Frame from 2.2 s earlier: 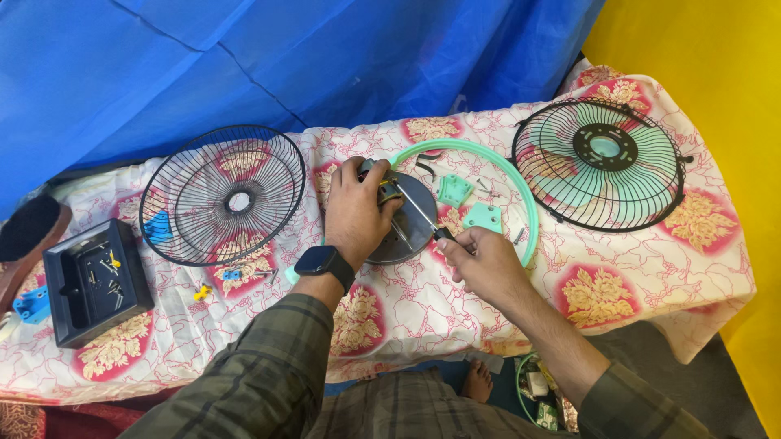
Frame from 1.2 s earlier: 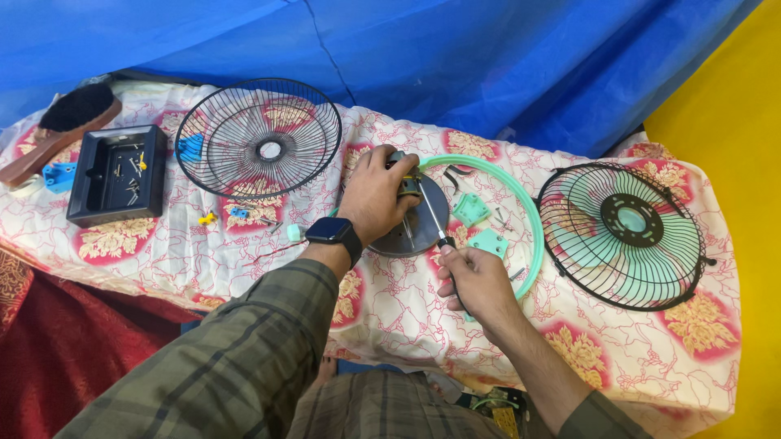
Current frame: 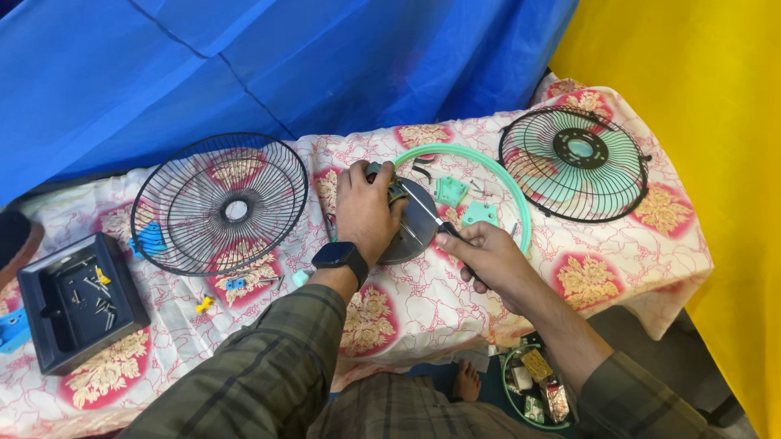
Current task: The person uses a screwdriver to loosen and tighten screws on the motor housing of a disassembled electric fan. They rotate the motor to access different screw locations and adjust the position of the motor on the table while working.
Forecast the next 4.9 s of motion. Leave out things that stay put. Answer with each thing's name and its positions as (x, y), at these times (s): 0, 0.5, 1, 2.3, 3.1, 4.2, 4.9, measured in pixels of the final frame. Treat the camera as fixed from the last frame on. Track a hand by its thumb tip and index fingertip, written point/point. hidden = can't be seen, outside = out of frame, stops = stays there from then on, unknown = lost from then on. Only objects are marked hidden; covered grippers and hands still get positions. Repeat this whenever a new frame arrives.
black-handled screwdriver: (444, 227) (436, 232) (444, 224) (477, 204) (471, 210) (453, 222) (456, 222)
right hand: (444, 241)/(455, 250) (439, 254)/(464, 248) (445, 247)/(467, 240) (455, 218)/(459, 232) (463, 234)/(477, 229) (451, 234)/(464, 237) (450, 224)/(451, 242)

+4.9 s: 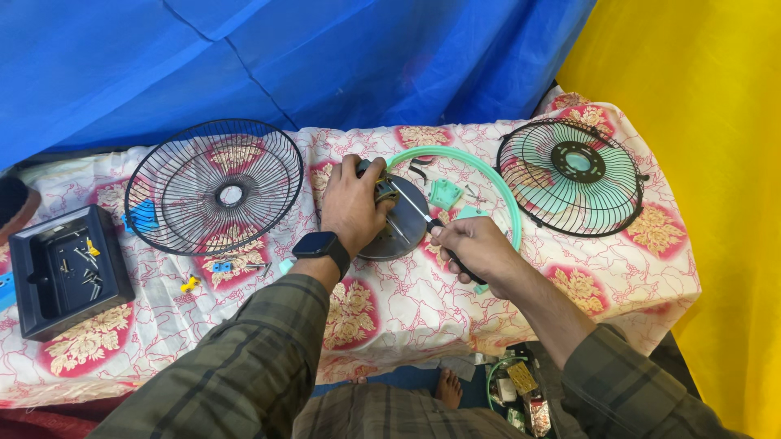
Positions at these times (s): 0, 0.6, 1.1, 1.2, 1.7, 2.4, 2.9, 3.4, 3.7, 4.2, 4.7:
black-handled screwdriver: (434, 226) (446, 233) (545, 232) (551, 231) (543, 224) (548, 241) stops
metal fan motor: (378, 184) (378, 185) (378, 196) (380, 196) (382, 191) (380, 195) (378, 198) (384, 200) (381, 193) (376, 201) (379, 205)
small metal screw: (502, 238) (502, 238) (502, 238) (502, 238) (502, 238) hidden hidden (458, 234) (434, 213) (401, 213) (396, 218)
left hand: (388, 205)/(382, 161) (386, 205)/(382, 160) (367, 213)/(388, 175) (368, 215)/(388, 176) (377, 212)/(372, 156) (368, 218)/(362, 158) (373, 224)/(376, 162) (384, 224)/(377, 181) (386, 216)/(370, 174) (381, 222)/(363, 182) (380, 229)/(368, 183)
right hand: (435, 230)/(434, 249) (450, 242)/(451, 257) (536, 248)/(551, 247) (541, 248)/(558, 244) (517, 229)/(527, 217) (514, 245)/(512, 243) (502, 233)/(507, 224) (461, 241)/(463, 232) (440, 219)/(441, 210) (407, 216)/(407, 209) (407, 221)/(407, 216)

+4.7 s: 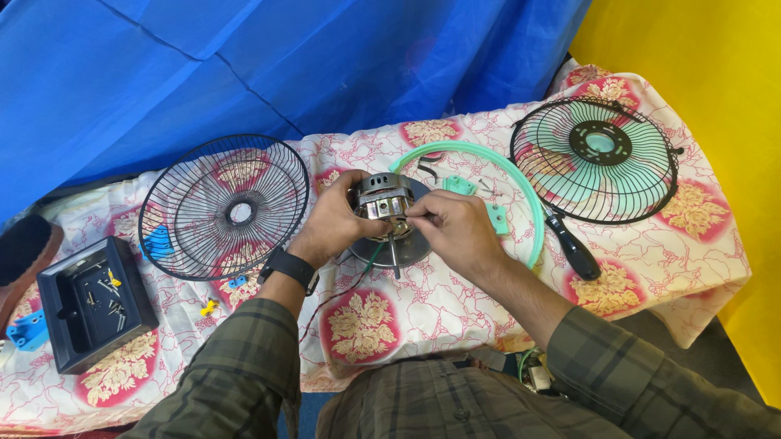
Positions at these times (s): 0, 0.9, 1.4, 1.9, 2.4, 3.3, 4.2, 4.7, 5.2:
metal fan motor: (384, 204) (391, 211) (395, 204) (393, 204) (396, 199) (398, 181) (398, 186) (395, 192) (397, 195)
small metal screw: (402, 217) (408, 213) (411, 211) (453, 208) (491, 206) hidden hidden hidden hidden
left hand: (387, 229)/(371, 181) (377, 241)/(395, 183) (383, 208)/(410, 171) (365, 216)/(390, 166) (374, 223)/(381, 171) (388, 207)/(382, 196) (403, 210)/(377, 168) (395, 213)/(377, 172) (385, 211)/(380, 172)
right hand: (413, 219)/(412, 214) (411, 237)/(420, 207) (402, 224)/(419, 208) (475, 230)/(505, 197) (515, 220)/(510, 210) (498, 184)/(495, 181) (425, 195)/(420, 186) (424, 191)/(416, 182) (423, 196)/(421, 187)

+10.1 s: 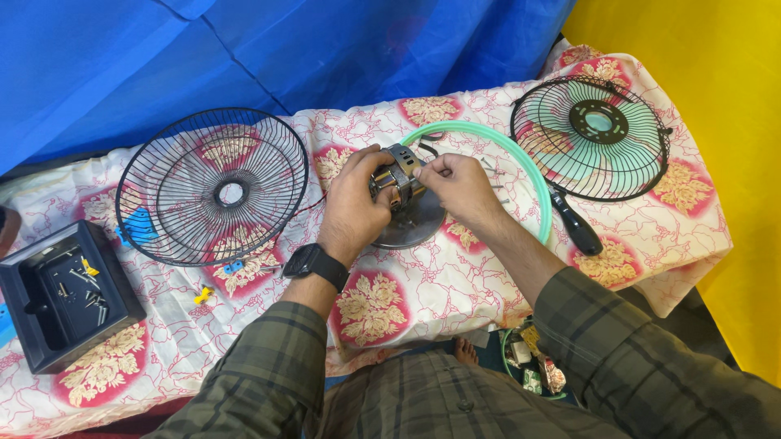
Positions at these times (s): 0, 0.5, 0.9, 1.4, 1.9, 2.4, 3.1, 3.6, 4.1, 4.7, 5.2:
left hand: (391, 191)/(389, 159) (391, 190)/(389, 158) (392, 190)/(389, 158) (389, 190)/(387, 156) (391, 190)/(388, 155) (393, 191)/(390, 156) (395, 192)/(386, 156) (398, 191)/(387, 157) (405, 193)/(390, 160) (416, 192)/(391, 162) (402, 212)/(414, 150)
right hand: (417, 173)/(422, 179) (419, 177)/(423, 178) (419, 159)/(422, 178) (421, 160)/(424, 174) (425, 166)/(431, 174) (426, 174)/(434, 180) (416, 161)/(418, 177) (405, 181)/(412, 180) (419, 151)/(414, 174) (480, 211)/(486, 213) (544, 238)/(569, 219)

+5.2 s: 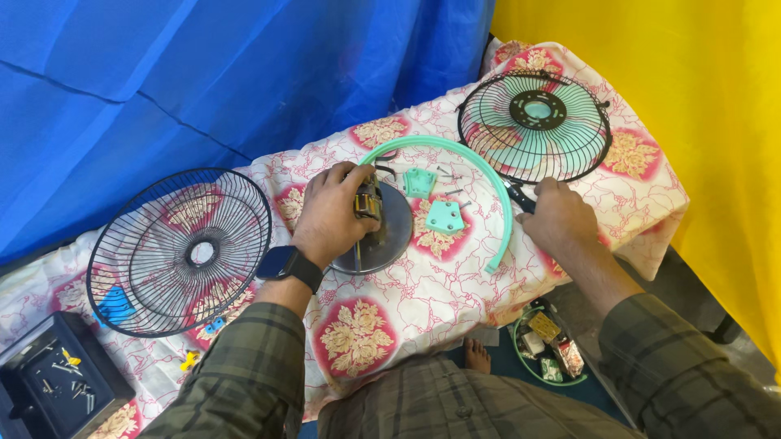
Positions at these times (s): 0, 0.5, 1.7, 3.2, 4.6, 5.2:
black-handled screwdriver: (519, 196) (537, 181) (438, 229) (435, 226) stops
left hand: (374, 227)/(370, 167) (381, 213)/(362, 178) (383, 207)/(359, 175) stops
right hand: (520, 219)/(539, 196) (535, 206)/(547, 198) (450, 248)/(448, 237) (443, 253)/(456, 228) (444, 236)/(448, 250) (437, 239)/(456, 232)

